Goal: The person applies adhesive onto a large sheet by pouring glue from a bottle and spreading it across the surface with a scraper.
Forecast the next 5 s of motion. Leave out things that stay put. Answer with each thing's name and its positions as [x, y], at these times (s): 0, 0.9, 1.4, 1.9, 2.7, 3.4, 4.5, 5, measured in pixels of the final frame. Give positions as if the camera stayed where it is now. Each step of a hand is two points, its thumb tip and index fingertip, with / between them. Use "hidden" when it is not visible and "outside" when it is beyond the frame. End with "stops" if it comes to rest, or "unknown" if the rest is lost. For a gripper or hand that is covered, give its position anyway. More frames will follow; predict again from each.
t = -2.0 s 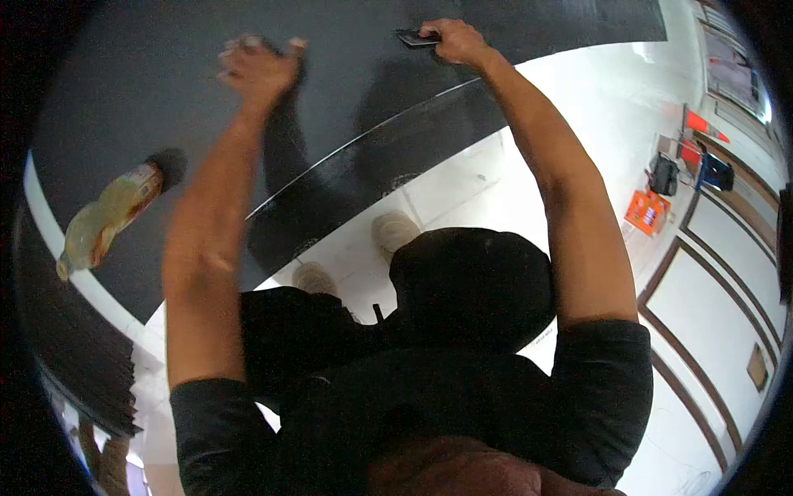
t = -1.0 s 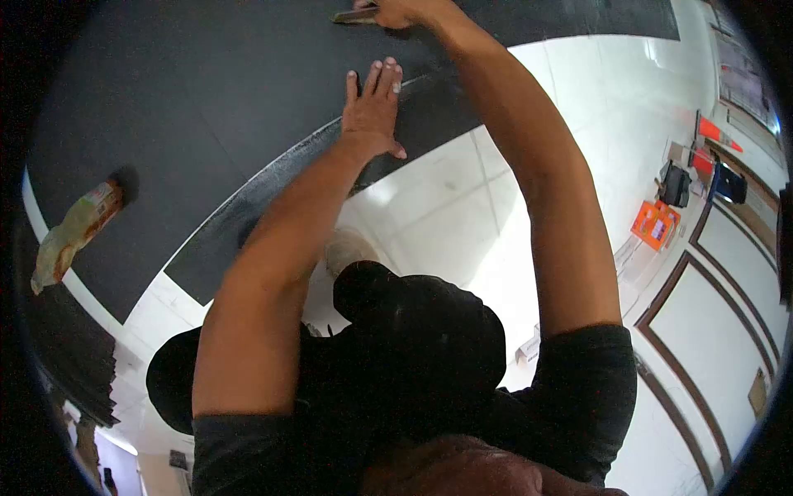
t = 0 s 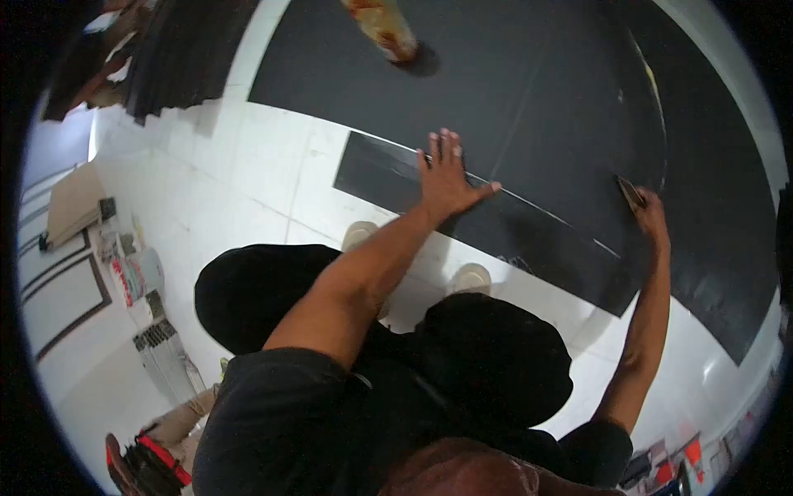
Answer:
flat wood-patterned scraper: [631, 193] [628, 193] [627, 192] [633, 202] [630, 222] [602, 200] [540, 184] [588, 174]
right hand: [632, 197]/[634, 187] [636, 204]/[633, 189] [633, 201]/[632, 184] [641, 214]/[638, 198] [635, 242]/[633, 224] [607, 216]/[605, 196] [549, 205]/[548, 184] [589, 201]/[596, 180]

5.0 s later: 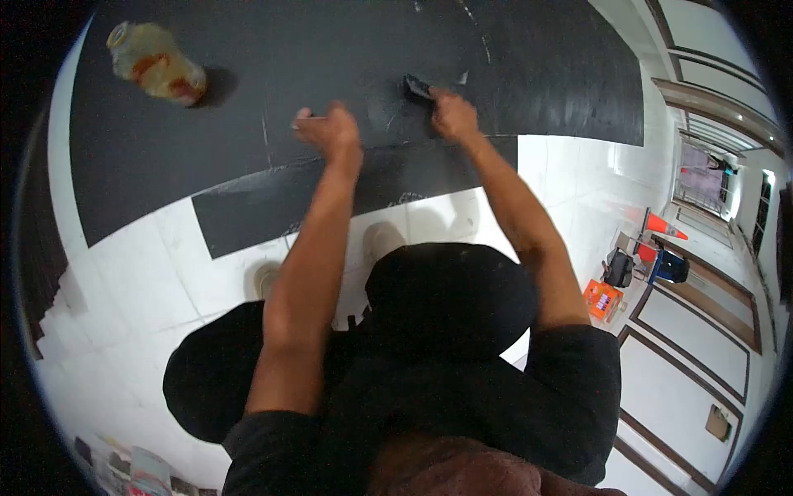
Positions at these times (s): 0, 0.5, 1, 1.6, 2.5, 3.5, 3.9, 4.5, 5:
flat wood-patterned scraper: [421, 89] [502, 91] outside [449, 57] [397, 13] outside [362, 23] [385, 128] [412, 110]
left hand: [338, 104]/[306, 111] [343, 55]/[295, 13] [347, 53]/[296, 12] [347, 56]/[295, 14] [346, 50]/[294, 12] [344, 53]/[294, 14] [347, 52]/[298, 11] [335, 64]/[331, 32] [162, 180]/[132, 149]
right hand: [436, 110]/[431, 90] [494, 98]/[494, 95] outside/[470, 0] [467, 70]/[447, 55] [407, 23]/[390, 9] outside [387, 29]/[380, 24] [408, 141]/[390, 124] [437, 123]/[420, 101]

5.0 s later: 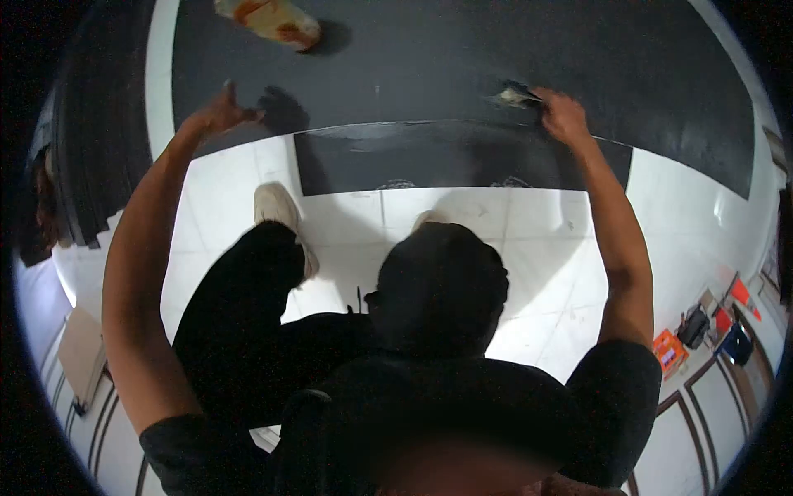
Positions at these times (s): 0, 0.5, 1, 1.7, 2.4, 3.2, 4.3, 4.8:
plastic bottle of yellow glue: [269, 17] [275, 8] [197, 5] [166, 40] [167, 47] stops
flat wood-patterned scraper: [523, 94] [526, 92] [546, 102] [499, 99] [539, 107] [450, 93] outside outside
left hand: [260, 114]/[235, 84] [298, 18]/[273, 6] outside [187, 32]/[181, 30] [304, 173]/[298, 116] [333, 174]/[326, 115] outside unknown
right hand: [547, 113]/[532, 87] [550, 103]/[536, 85] [562, 120]/[559, 97] [509, 124]/[504, 104] [545, 123]/[549, 111] [453, 116]/[460, 102] outside unknown

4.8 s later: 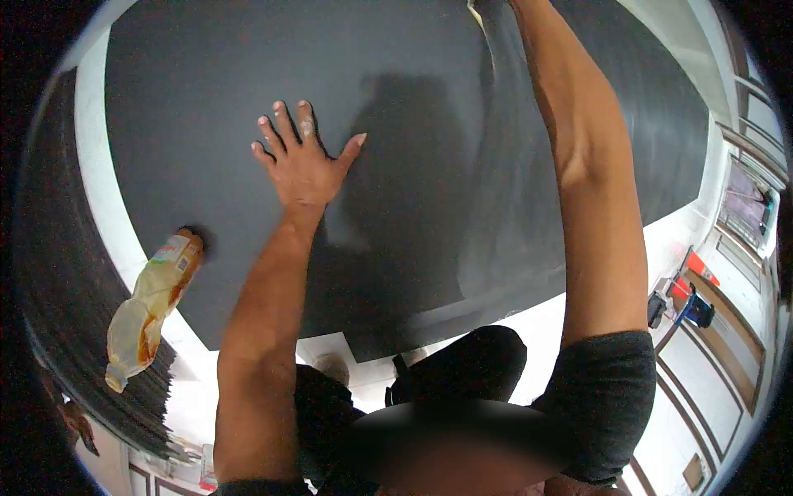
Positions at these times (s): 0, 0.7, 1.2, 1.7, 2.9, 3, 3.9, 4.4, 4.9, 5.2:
flat wood-patterned scraper: [517, 148] [490, 144] [465, 56] [466, 77] [491, 360] [475, 369] [495, 402] [504, 414] [552, 350] [515, 426]

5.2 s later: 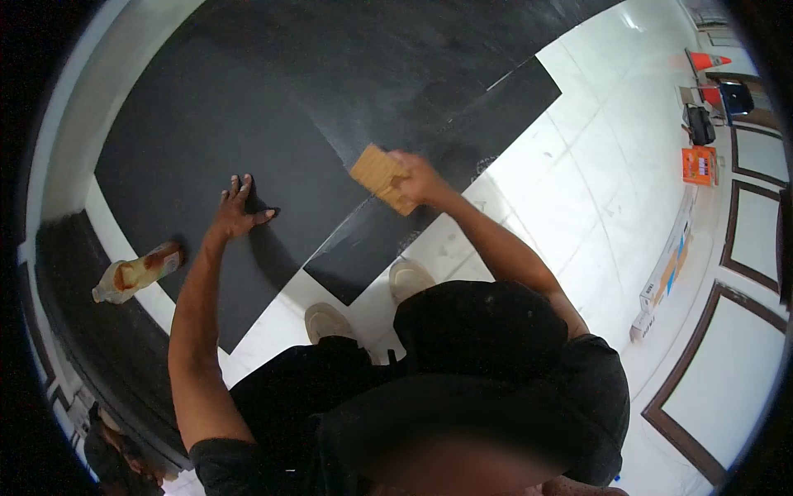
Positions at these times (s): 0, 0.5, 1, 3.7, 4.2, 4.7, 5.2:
flat wood-patterned scraper: [385, 179] [384, 139] [137, 103] [185, 250] stops
narrow dark plank: [436, 161] [436, 161] [436, 161] [409, 206] [403, 223] [321, 302] [327, 297]
left hand: [271, 216]/[244, 178] [262, 237]/[252, 246] unknown
right hand: [387, 180]/[384, 164] [404, 114]/[390, 119] [172, 67]/[177, 73] [366, 298]/[369, 280] [424, 226]/[444, 203] [358, 307]/[348, 289] [384, 285]/[395, 253]

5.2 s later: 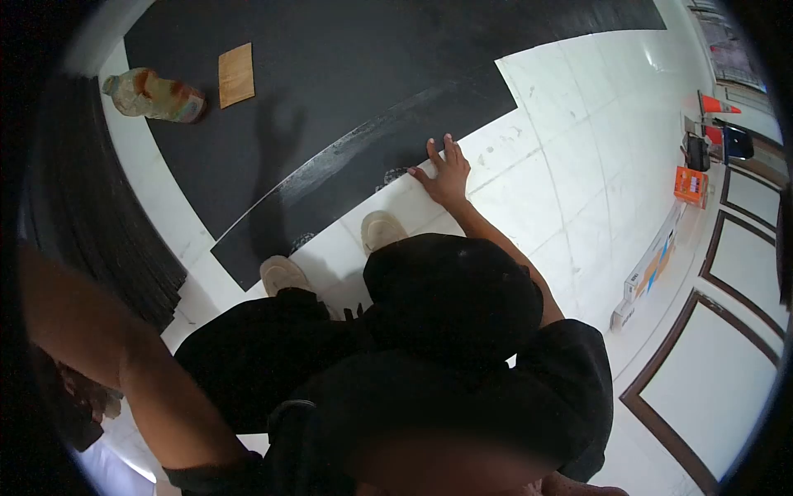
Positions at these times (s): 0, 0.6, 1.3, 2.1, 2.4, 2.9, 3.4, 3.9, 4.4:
narrow dark plank: [359, 167] [332, 213] stops
right hand: [414, 172]/[432, 142] [422, 97]/[424, 91] unknown

